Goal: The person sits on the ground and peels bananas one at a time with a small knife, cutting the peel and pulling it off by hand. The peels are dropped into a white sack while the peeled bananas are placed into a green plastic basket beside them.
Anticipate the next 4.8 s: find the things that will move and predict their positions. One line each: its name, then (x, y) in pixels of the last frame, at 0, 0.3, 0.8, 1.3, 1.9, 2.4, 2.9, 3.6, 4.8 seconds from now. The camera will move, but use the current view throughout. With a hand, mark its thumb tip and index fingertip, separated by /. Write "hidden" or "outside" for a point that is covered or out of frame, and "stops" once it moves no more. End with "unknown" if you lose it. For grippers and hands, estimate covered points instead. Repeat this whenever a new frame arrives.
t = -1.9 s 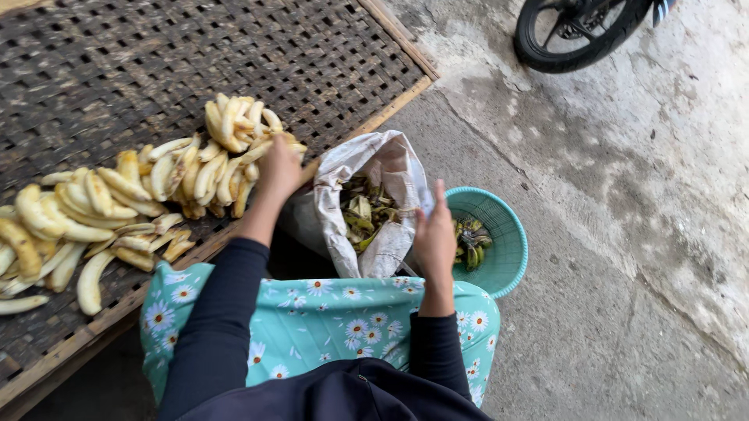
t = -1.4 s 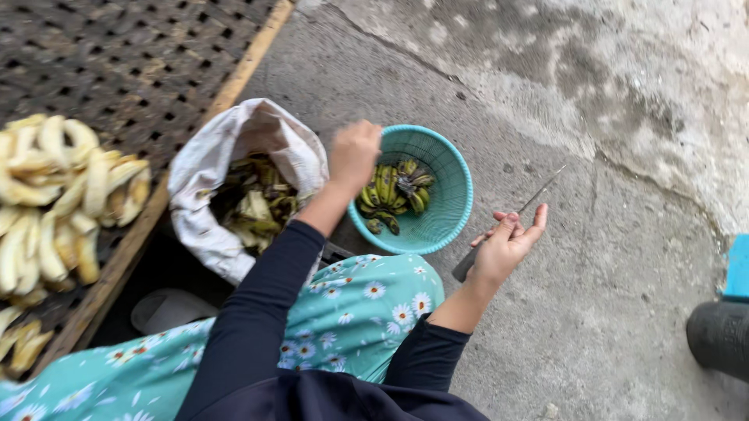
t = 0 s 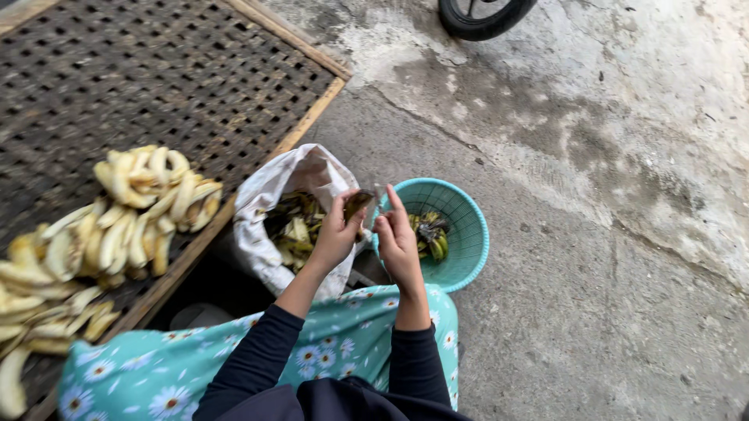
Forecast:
small knife: (377, 205) (308, 215) (306, 216) (336, 220) (324, 220) (339, 212) (336, 218) (340, 230) (250, 262)
small banana: (356, 205) (298, 218) (299, 222) (295, 218) (279, 212) (289, 212) (305, 224) (298, 258) (232, 232)
left hand: (362, 209)/(356, 190) (305, 223)/(298, 198) (300, 228)/(294, 204) (291, 221)/(286, 205) (281, 214)/(285, 205) (280, 216)/(290, 208) (295, 219)/(303, 214) (288, 220)/(309, 224) (188, 212)/(208, 202)
right hand: (378, 218)/(389, 187) (311, 235)/(316, 199) (309, 232)/(316, 211) (344, 201)/(331, 222) (300, 231)/(304, 214) (320, 217)/(318, 219) (319, 218)/(314, 220) (328, 212)/(327, 216) (268, 275)/(256, 245)

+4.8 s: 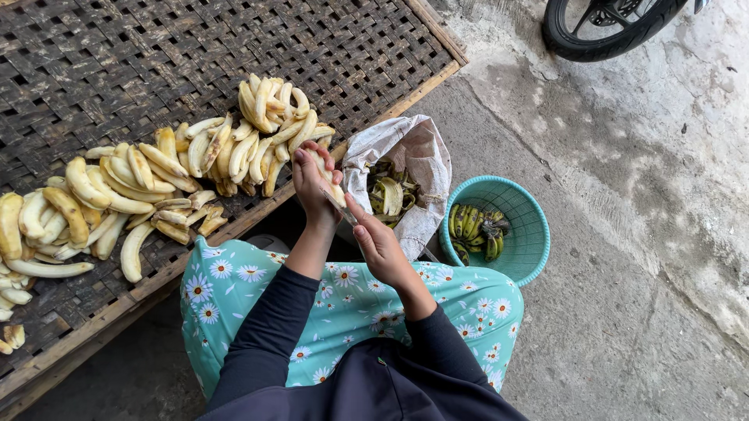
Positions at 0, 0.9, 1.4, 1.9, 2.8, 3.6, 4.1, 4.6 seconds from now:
small knife: (342, 210) (426, 194) (468, 187) (562, 310) (529, 285) (519, 251) (410, 201) (388, 181)
small banana: (326, 180) (360, 201) (288, 120) hidden hidden hidden hidden hidden
small banana: hidden hidden hidden hidden (502, 227) (466, 187) (398, 185) (378, 177)
left hand: (296, 150)/(314, 146) (342, 173)/(360, 168) (311, 127)/(298, 109) (492, 219)/(494, 211) (500, 230)/(501, 214) (486, 190)/(479, 190) (393, 198)/(395, 174) (381, 181)/(383, 161)
right hand: (356, 227)/(349, 197) (365, 209)/(361, 181) (465, 200)/(492, 177) (592, 316)/(584, 303) (551, 285)/(545, 275) (542, 242)/(537, 236) (417, 203)/(416, 174) (392, 201)/(403, 169)

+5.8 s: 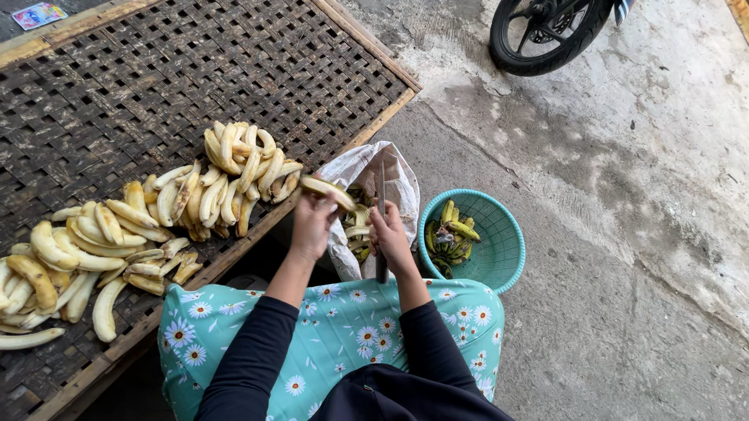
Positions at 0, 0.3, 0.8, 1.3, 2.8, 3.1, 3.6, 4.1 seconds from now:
small knife: (380, 216) (378, 212) (393, 217) (388, 218) (336, 225) (326, 234) (334, 243) hidden
small banana: (329, 192) (357, 201) (357, 214) (362, 217) (311, 201) (313, 204) (326, 213) (338, 221)
left hand: (331, 195)/(322, 176) (361, 216)/(358, 201) (345, 211)/(361, 207) (351, 211)/(361, 208) (281, 177)/(300, 170) (283, 181)/(304, 174) (302, 186)/(321, 181) (315, 188)/(339, 183)
right hand: (374, 212)/(374, 203) (372, 216)/(370, 215) (385, 210)/(376, 216) (378, 212)/(371, 217) (344, 242)/(340, 208) (336, 247)/(329, 217) (339, 242)/(335, 213) (346, 228)/(338, 204)

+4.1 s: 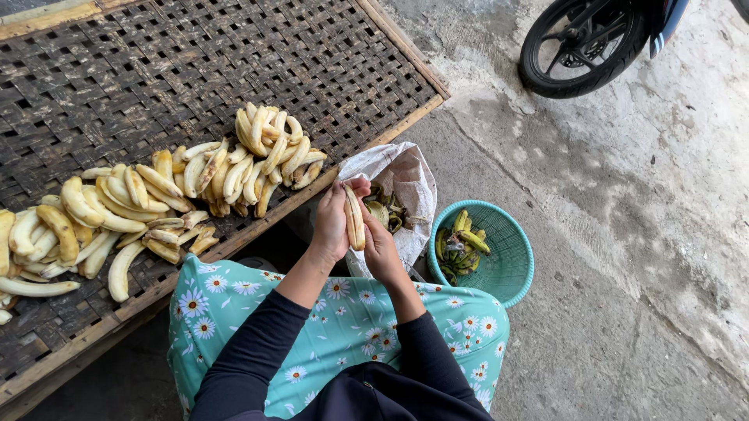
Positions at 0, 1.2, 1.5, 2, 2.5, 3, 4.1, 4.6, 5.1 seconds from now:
small knife: hidden (510, 312) (502, 296) (435, 206) (394, 207) (408, 199) (407, 205) (421, 204) (410, 216)
small banana: hidden (445, 235) (447, 226) (416, 197) (382, 200) (388, 208) (373, 210) (375, 213) (383, 226)
left hand: (336, 181)/(360, 180) (465, 251)/(470, 240) (470, 224)/(462, 219) (415, 207)/(425, 186) (380, 208)/(383, 192) (379, 214)/(391, 198) (364, 201)/(378, 197) (367, 206)/(381, 204) (373, 219)/(388, 227)
right hand: (362, 225)/(357, 200) (535, 314)/(523, 303) (528, 292)/(518, 279) (432, 224)/(447, 196) (394, 224)/(407, 197) (407, 205)/(397, 209) (393, 208)/(391, 210) (410, 208)/(404, 201) (395, 213)/(388, 213)

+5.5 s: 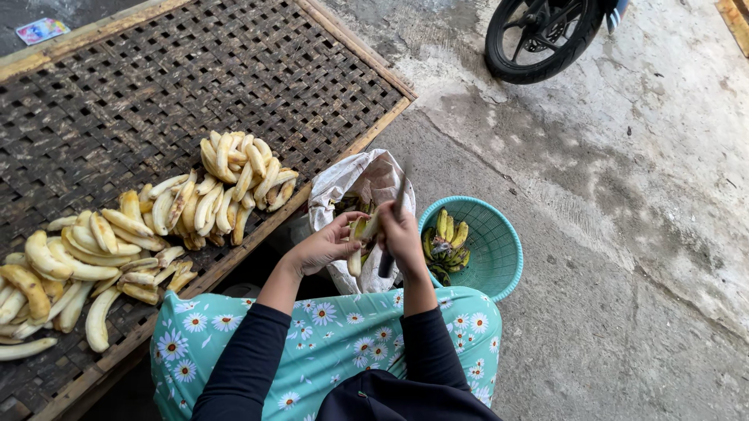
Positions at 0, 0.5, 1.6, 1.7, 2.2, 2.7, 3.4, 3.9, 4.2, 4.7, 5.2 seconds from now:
small knife: (396, 216) (354, 239) (320, 247) (321, 247) (338, 252) (419, 267) (522, 286) (494, 300) (485, 296) (488, 256) (372, 221)
small banana: (357, 243) (312, 221) (305, 221) (306, 221) (325, 229) (336, 232) hidden hidden hidden hidden hidden
small banana: hidden hidden hidden hidden hidden hidden hidden hidden (441, 240) (445, 200) (349, 206)
left hand: (358, 243)/(365, 218) (291, 194)/(307, 190) (276, 195)/(292, 195) (277, 197)/(292, 195) (302, 204)/(318, 206) (322, 206)/(338, 202) (383, 176)/(390, 159) (456, 243)/(457, 222) (446, 238)/(443, 225) (451, 201)/(448, 187) (354, 221)/(363, 209)
right hand: (386, 207)/(381, 212) (360, 234)/(353, 214) (328, 259)/(319, 233) (329, 258)/(319, 231) (335, 250)/(330, 224) (343, 241)/(341, 212) (547, 270)/(557, 263) (517, 293)/(504, 286) (508, 289)/(496, 282) (507, 251)/(501, 235) (379, 236)/(381, 206)

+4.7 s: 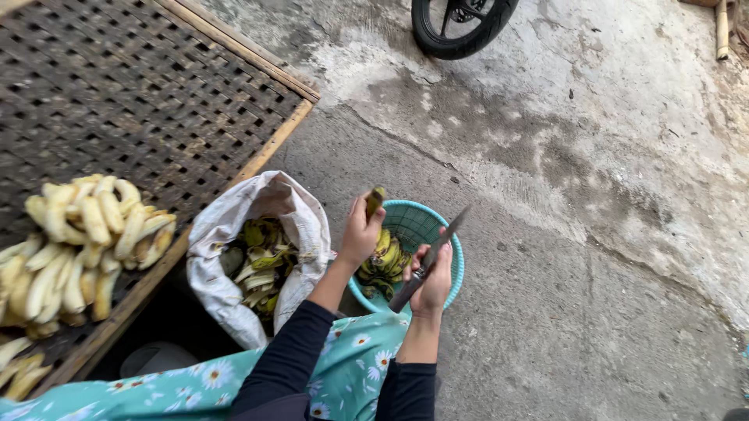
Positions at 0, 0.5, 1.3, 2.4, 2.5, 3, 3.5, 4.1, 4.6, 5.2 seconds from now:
small knife: (429, 257) (279, 251) (318, 242) (308, 243) (317, 242) (292, 250) (306, 244) (281, 246) (269, 256) (311, 246)
small banana: (373, 205) (252, 237) (215, 231) (253, 244) (244, 246) (272, 248) (256, 246) (242, 248) (246, 247) (250, 240)
left hand: (379, 206)/(375, 189) (262, 252)/(269, 238) (195, 237)/(204, 212) (256, 242)/(261, 235) (232, 237)/(240, 230) (278, 252)/(270, 237) (248, 241)/(258, 238) (254, 247)/(243, 236) (260, 249)/(255, 234) (226, 236)/(219, 212)
right hand: (447, 250)/(440, 232) (290, 267)/(288, 231) (318, 222)/(314, 237) (288, 243)/(287, 245) (296, 238)/(295, 238) (273, 252)/(272, 239) (289, 241)/(286, 241) (267, 262)/(268, 253) (268, 265)/(267, 254) (292, 244)/(285, 228)

